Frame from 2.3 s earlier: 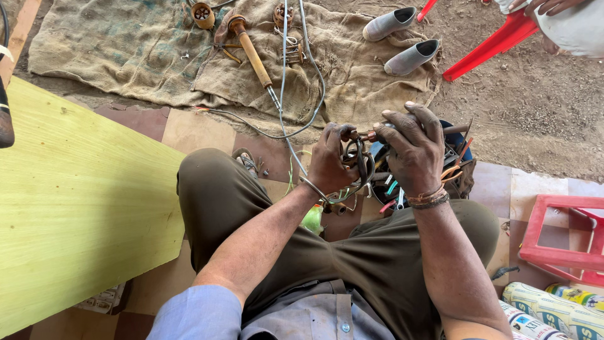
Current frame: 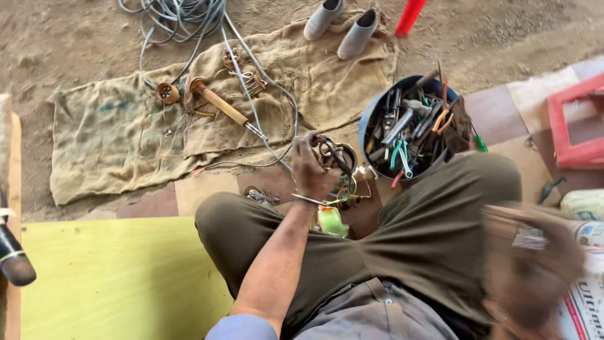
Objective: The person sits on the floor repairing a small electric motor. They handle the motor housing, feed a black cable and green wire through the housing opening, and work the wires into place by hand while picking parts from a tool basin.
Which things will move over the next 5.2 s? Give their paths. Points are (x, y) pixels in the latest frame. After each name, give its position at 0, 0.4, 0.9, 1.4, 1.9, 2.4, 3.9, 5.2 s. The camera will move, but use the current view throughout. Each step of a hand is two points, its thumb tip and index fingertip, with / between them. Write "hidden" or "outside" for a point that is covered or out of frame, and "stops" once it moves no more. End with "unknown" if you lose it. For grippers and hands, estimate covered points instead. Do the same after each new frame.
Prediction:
black rubber cable: (345, 170) (343, 158) (343, 138) (354, 125) (354, 132) (350, 137) (355, 154) (339, 149)
rusty brown metal ring: (326, 153) (330, 153) (329, 145) (339, 140) (333, 149) (338, 153) (351, 147) (331, 154)
left hand: (334, 161)/(314, 134) (343, 164)/(321, 132) (350, 145)/(319, 128) (353, 142)/(327, 121) (356, 169)/(322, 130) (363, 168)/(326, 132) (369, 160)/(336, 130) (364, 180)/(370, 181)
right hand: (494, 223)/(512, 209) (345, 178)/(342, 174) (341, 148)/(338, 156) (355, 127)/(369, 134) (351, 135)/(355, 138) (352, 143)/(358, 144) (358, 160)/(355, 150) (352, 164)/(354, 161)

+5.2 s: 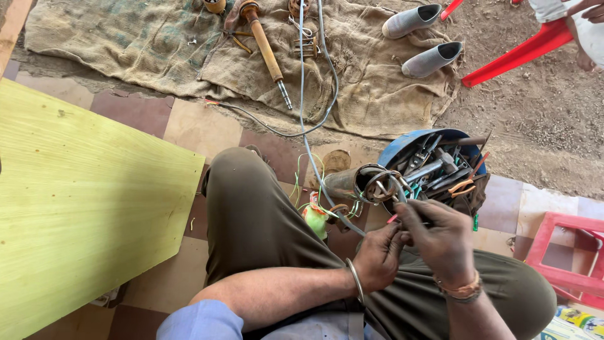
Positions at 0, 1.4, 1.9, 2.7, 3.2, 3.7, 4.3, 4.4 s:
black rubber cable: (396, 187) (374, 159) (370, 176) (385, 196) (371, 190) (369, 176) (385, 178) (388, 176)
rusty brown metal ring: (385, 187) (396, 159) (390, 183) (358, 171) (348, 167) (394, 161) (404, 191) (401, 190)
brown tubular end cap with green wires: (340, 213) hidden (335, 233) (355, 232) (368, 231) (354, 233) (374, 233) (377, 232)
left hand: (405, 232)/(408, 236) (368, 159)/(365, 153) (374, 171)/(365, 178) (383, 214)/(380, 206) (365, 203)/(361, 194) (369, 181)/(360, 168) (384, 172)/(376, 162) (387, 171)/(382, 160)
right hand: (403, 212)/(404, 208) (413, 154)/(406, 140) (394, 190)/(398, 185) (353, 220)/(352, 209) (328, 169)/(336, 149) (403, 141)/(402, 147) (398, 195)/(415, 175) (399, 184)/(419, 170)

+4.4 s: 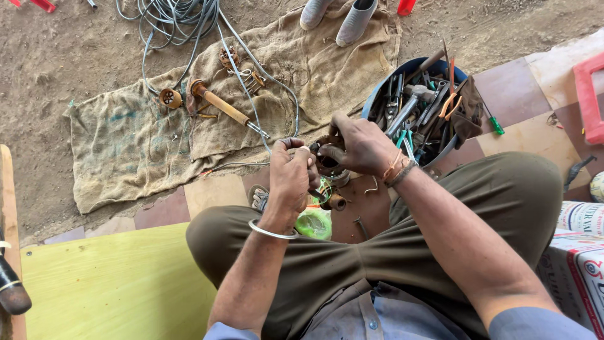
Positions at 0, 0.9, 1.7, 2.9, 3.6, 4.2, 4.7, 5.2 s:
black rubber cable: (312, 151) (308, 154) (337, 150) (342, 127) (338, 135) (350, 154) (344, 140) (340, 151)
rusty brown metal ring: (329, 155) (316, 155) (316, 149) (341, 138) (320, 124) (331, 140) (323, 132) (328, 142)
brown tubular end cap with green wires: (334, 200) hidden (336, 194) (340, 189) stops
left hand: (308, 148)/(300, 142) (304, 161)/(308, 158) (290, 138)/(296, 124) (328, 152)/(334, 144) (323, 144)/(318, 135) (326, 155)/(325, 152) (331, 148)/(326, 139) (327, 101)/(338, 132)
right hand: (326, 151)/(335, 129) (324, 174)/(322, 139) (358, 167)/(355, 176) (357, 121)/(354, 128) (337, 144)/(332, 132) (362, 162)/(358, 146) (356, 140)/(353, 127) (355, 149)/(349, 138)

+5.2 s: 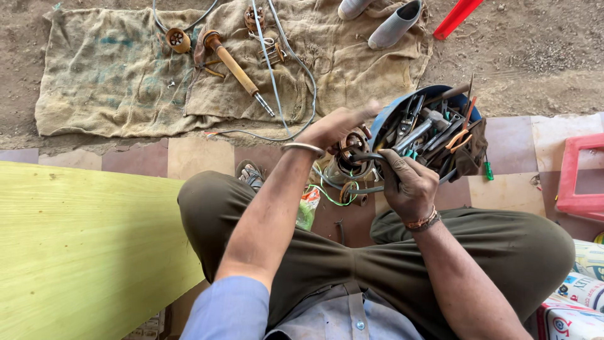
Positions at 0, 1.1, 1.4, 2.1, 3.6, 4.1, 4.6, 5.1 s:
black rubber cable: (370, 157) (380, 151) (374, 158) (368, 174) (372, 155) (380, 172) (369, 155) (364, 159)
rusty brown metal ring: (353, 144) (351, 167) (353, 175) (360, 184) (361, 164) (361, 175) (354, 165) (356, 163)
left hand: (369, 103)/(365, 136) (338, 175)/(346, 165) (343, 153)/(335, 170) (357, 183)/(349, 189) (361, 165)/(358, 171) (366, 177)/(354, 178) (351, 163)/(342, 171) (360, 168)/(349, 167)
right hand: (385, 159)/(385, 147) (392, 156)/(393, 144) (388, 164)/(384, 156) (377, 178)/(386, 174) (382, 163)/(385, 157) (396, 182)/(409, 202) (369, 161)/(388, 161) (367, 167)/(377, 164)

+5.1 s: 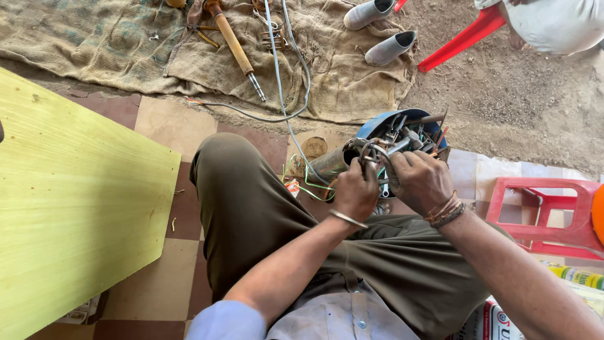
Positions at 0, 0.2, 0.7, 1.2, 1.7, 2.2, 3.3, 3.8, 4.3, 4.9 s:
black rubber cable: (383, 156) (383, 166) (391, 166) (388, 162) (394, 153) (389, 150) (379, 137) (376, 122) (353, 136) (376, 145)
rusty brown metal ring: (372, 159) (374, 167) (373, 165) (374, 156) (387, 148) (387, 148) (370, 142) (375, 150) (378, 153) (392, 148)
brown tubular end cap with green wires: (340, 190) (340, 190) (340, 190) (340, 190) (340, 190) (340, 190) (340, 190) (314, 191) (287, 192) (316, 204)
left hand: (377, 163)/(364, 161) (369, 191)/(381, 134) (355, 180)/(386, 150) (377, 178)/(389, 136) (387, 166)/(398, 116) (404, 204)/(400, 182) (398, 141)/(395, 152) (352, 130)/(375, 108) (341, 135)/(321, 137) (368, 142)/(348, 156)
right hand: (386, 164)/(395, 162) (390, 179)/(396, 176) (386, 167)/(400, 166) (383, 161)/(394, 161) (398, 161)/(402, 151) (394, 155)/(398, 159) (380, 156)/(382, 137) (388, 131)/(378, 131) (386, 132)/(381, 128) (402, 136)/(395, 132)

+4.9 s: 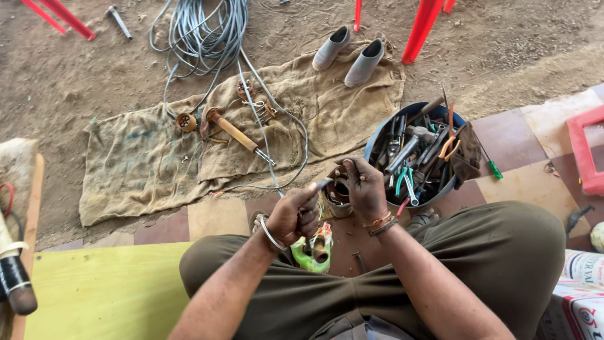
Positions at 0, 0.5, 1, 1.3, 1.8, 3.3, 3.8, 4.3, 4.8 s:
black rubber cable: (321, 184) (316, 181) (310, 190) (306, 187) (314, 179) (304, 182) (305, 195) (306, 183) (312, 197)
rusty brown metal ring: (343, 177) (334, 179) (331, 184) (329, 182) (334, 181) (336, 194) stops
brown tubular end cap with green wires: (319, 250) (344, 235) hidden hidden hidden (325, 227) (312, 248) (308, 246) (323, 251)
left hand: (311, 185)/(299, 205) (308, 175)/(306, 203) (303, 184)/(301, 211) (300, 182)/(299, 207) (298, 176)/(295, 199) (282, 180)/(283, 203) (294, 196)/(295, 203) (292, 174)/(291, 176) (298, 194)/(291, 214)
right hand: (346, 163)/(339, 162) (339, 162)/(332, 160) (311, 197)/(334, 160) (310, 185)/(334, 171) (321, 180)/(340, 167) (321, 201)/(344, 181) (317, 203)/(337, 179) (317, 198)/(337, 179) (322, 199)/(342, 177)

